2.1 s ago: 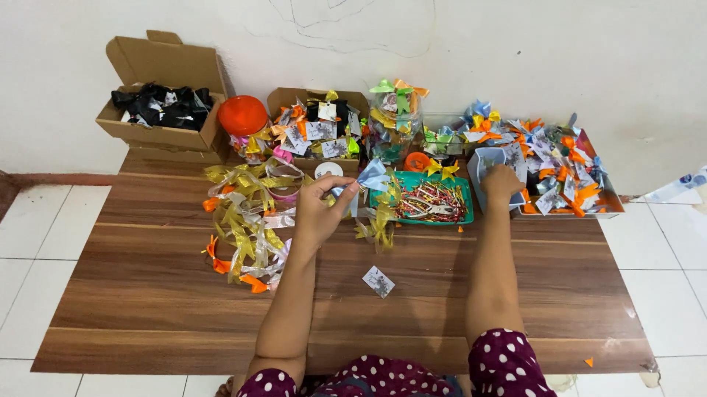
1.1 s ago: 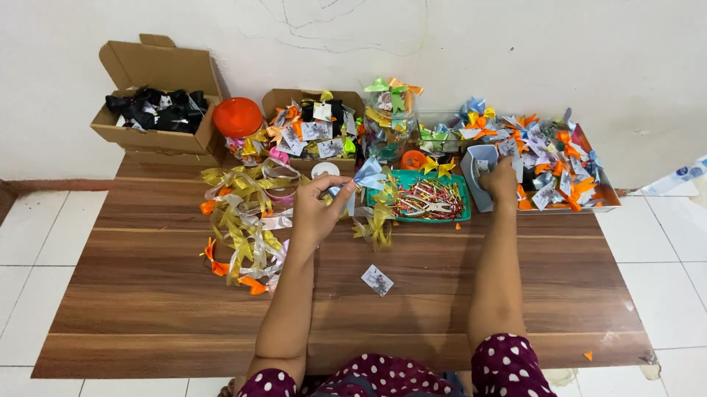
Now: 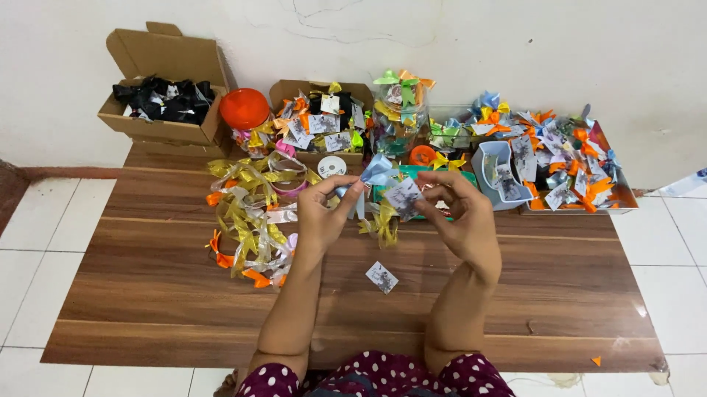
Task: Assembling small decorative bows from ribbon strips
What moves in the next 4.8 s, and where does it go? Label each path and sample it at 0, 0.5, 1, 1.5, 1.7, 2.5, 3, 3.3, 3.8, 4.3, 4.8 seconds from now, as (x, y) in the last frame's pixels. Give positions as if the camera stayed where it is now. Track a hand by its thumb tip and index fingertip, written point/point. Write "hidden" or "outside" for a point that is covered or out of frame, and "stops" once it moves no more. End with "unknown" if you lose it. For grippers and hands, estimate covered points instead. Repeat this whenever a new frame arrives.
light blue ribbon bow: (371, 175) (380, 181) (390, 189) (395, 188) (394, 190) (401, 185) (396, 208) (402, 194) (391, 190) (394, 195) (378, 214)
small printed paper tag: (403, 196) (398, 218) (385, 216) (385, 215) (383, 216) (390, 212) (392, 224) (393, 219) (383, 215) (382, 222) (386, 223)
left hand: (363, 186)/(361, 181) (371, 191)/(367, 183) (378, 198)/(381, 196) (386, 202)/(386, 196) (384, 202)/(383, 200) (387, 202)/(389, 205) (387, 212)/(390, 212) (387, 208)/(392, 206) (380, 203)/(384, 199) (382, 206)/(383, 203) (384, 212)/(388, 207)
right hand: (415, 202)/(419, 172) (403, 205)/(401, 184) (397, 203)/(408, 176) (398, 198)/(412, 167) (397, 198)/(412, 172) (398, 194)/(418, 166) (398, 211)/(414, 160) (399, 203)/(420, 157) (395, 196)/(408, 157) (388, 200)/(389, 204) (388, 200)/(393, 205)

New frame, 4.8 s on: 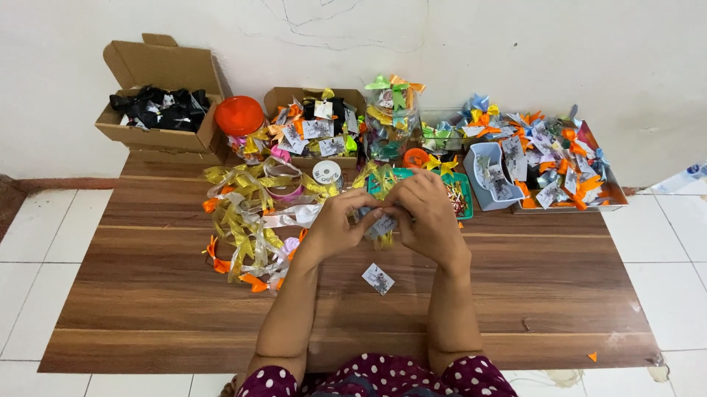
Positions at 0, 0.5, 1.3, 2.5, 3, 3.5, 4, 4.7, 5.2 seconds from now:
light blue ribbon bow: (373, 216) (377, 210) (386, 207) (377, 205) (376, 208) (374, 207) (391, 198) (384, 196) (379, 200)
small printed paper tag: (382, 225) (387, 218) (390, 217) (385, 214) (388, 212) (391, 209) (394, 207) (388, 206) (387, 215)
left hand: (380, 214)/(383, 208) (386, 214)/(388, 201) (375, 204)/(388, 197) (382, 205)/(382, 196) (383, 208)/(384, 206) (381, 212)/(381, 204) (382, 203)/(382, 190) (378, 198)/(378, 194) (382, 205)/(382, 201)
right hand: (384, 201)/(389, 207) (392, 196)/(393, 202) (396, 197)/(396, 201) (394, 191)/(390, 199) (394, 199)/(395, 203) (394, 199)/(391, 203) (402, 195)/(414, 153) (410, 190)/(396, 186) (400, 202)/(387, 196)

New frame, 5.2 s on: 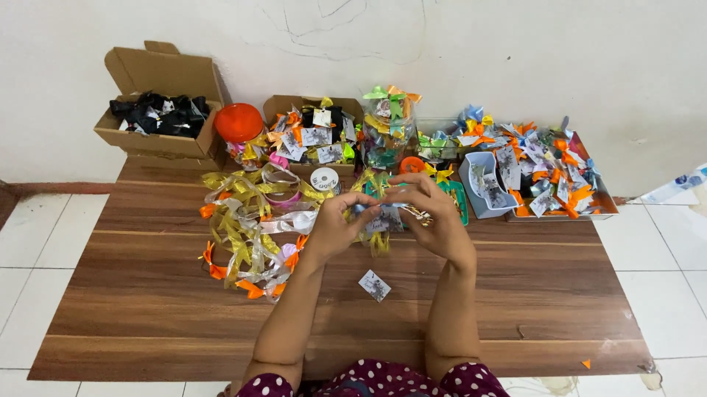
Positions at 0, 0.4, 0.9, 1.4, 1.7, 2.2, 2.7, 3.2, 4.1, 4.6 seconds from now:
light blue ribbon bow: (377, 205) (375, 205) (379, 205) (382, 202) (385, 185) (384, 181) (383, 181) (384, 184) (368, 167) (377, 167)
small printed paper tag: (384, 219) (385, 218) (381, 217) (385, 215) (383, 202) (381, 205) (380, 208) (380, 209) (374, 185) (381, 187)
left hand: (380, 210)/(380, 206) (381, 207)/(382, 204) (381, 208)/(380, 204) (385, 203)/(383, 203) (377, 195)/(375, 190) (374, 196)/(374, 193) (370, 195)/(374, 197) (372, 197)/(374, 199) (367, 183)/(364, 181) (373, 186)/(367, 181)
right hand: (397, 207)/(384, 201) (399, 204)/(392, 205) (393, 200)/(389, 198) (395, 196)/(388, 194) (394, 189)/(410, 158) (391, 192)/(407, 157) (392, 190)/(409, 155) (389, 195)/(405, 157) (379, 207)/(393, 157) (380, 205)/(394, 152)

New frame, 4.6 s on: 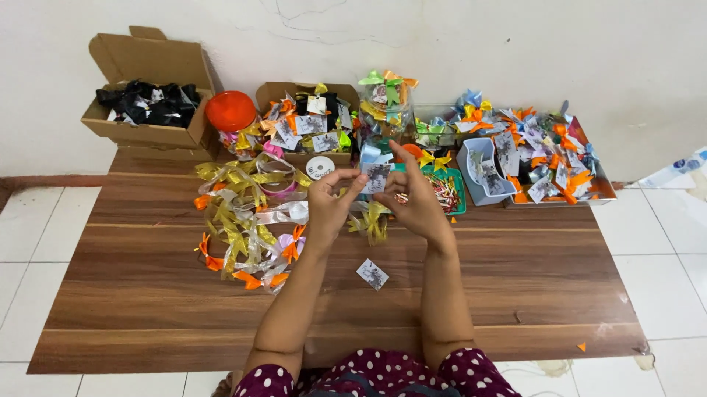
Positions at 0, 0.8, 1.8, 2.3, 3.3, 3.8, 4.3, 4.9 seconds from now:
light blue ribbon bow: (372, 158) (365, 160) (412, 150) (404, 151) (354, 119) (354, 141) (343, 156) (349, 143)
small printed paper tag: (377, 178) (365, 179) (407, 168) (398, 169) (355, 127) hidden hidden (348, 152)
left hand: (369, 177)/(363, 172) (364, 190)/(359, 185) (301, 167)/(307, 167) (291, 166)/(298, 165) (287, 165)/(293, 165) (285, 164)/(292, 164) (283, 163)/(290, 162) (292, 163)/(297, 163)
right hand: (376, 197)/(390, 142) (382, 196)/(395, 141) (416, 178)/(439, 135) (410, 180)/(427, 139) (357, 149)/(353, 132) (369, 160)/(364, 154) (343, 182)/(343, 178) (356, 152)/(364, 137)

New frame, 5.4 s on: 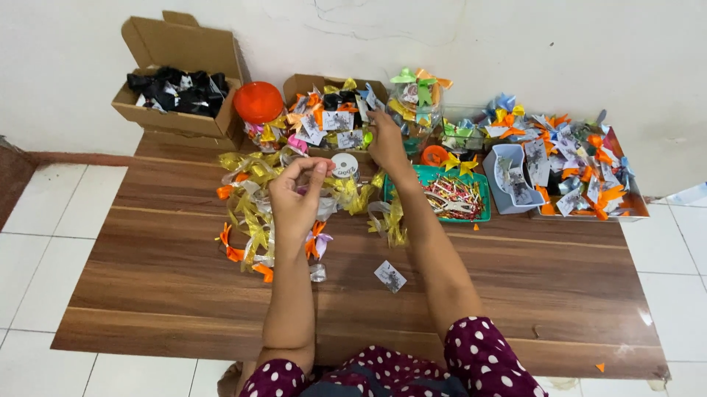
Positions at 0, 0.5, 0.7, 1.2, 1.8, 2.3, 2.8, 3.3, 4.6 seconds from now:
lavender ribbon bow: (318, 241) (318, 241) (318, 241) (312, 245) (353, 181) (376, 171) (414, 184) (415, 203) (405, 189)
left hand: (324, 161)/(328, 162) (312, 159)/(317, 159) (303, 157)/(309, 157) (302, 155)/(308, 154) (325, 161)/(328, 160) (361, 188)/(360, 174) (389, 209)/(386, 199) (407, 226)/(395, 204) (402, 207)/(399, 199)
right hand: (374, 125)/(366, 108) (297, 218)/(304, 211) (323, 201)/(318, 191) (300, 216)/(299, 220) (349, 184)/(350, 173) (378, 177)/(386, 181) (399, 200)/(425, 160) (395, 211)/(443, 154) (395, 211)/(464, 167)

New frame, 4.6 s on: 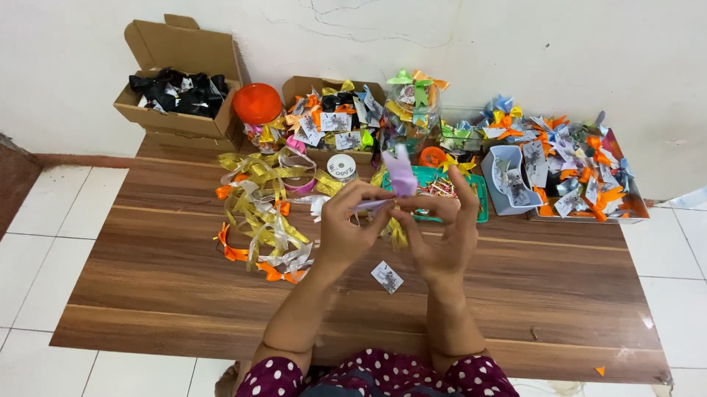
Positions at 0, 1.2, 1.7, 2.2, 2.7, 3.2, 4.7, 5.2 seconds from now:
lavender ribbon bow: (394, 182) (396, 212) (382, 197) (398, 204) (385, 209) (385, 183) (393, 198) (384, 191)
left hand: (397, 204)/(395, 195) (398, 224)/(401, 220) (385, 195)/(384, 188) (394, 202)/(394, 194) (391, 204)/(391, 197) (381, 185)/(379, 182) (388, 193)/(386, 192) (385, 196)/(386, 197)
right hand: (390, 208)/(457, 163) (411, 213)/(435, 155) (400, 208)/(429, 148) (411, 194)/(427, 149) (405, 189)/(421, 148) (385, 187)/(413, 147) (405, 190)/(391, 187) (414, 186)/(391, 193)

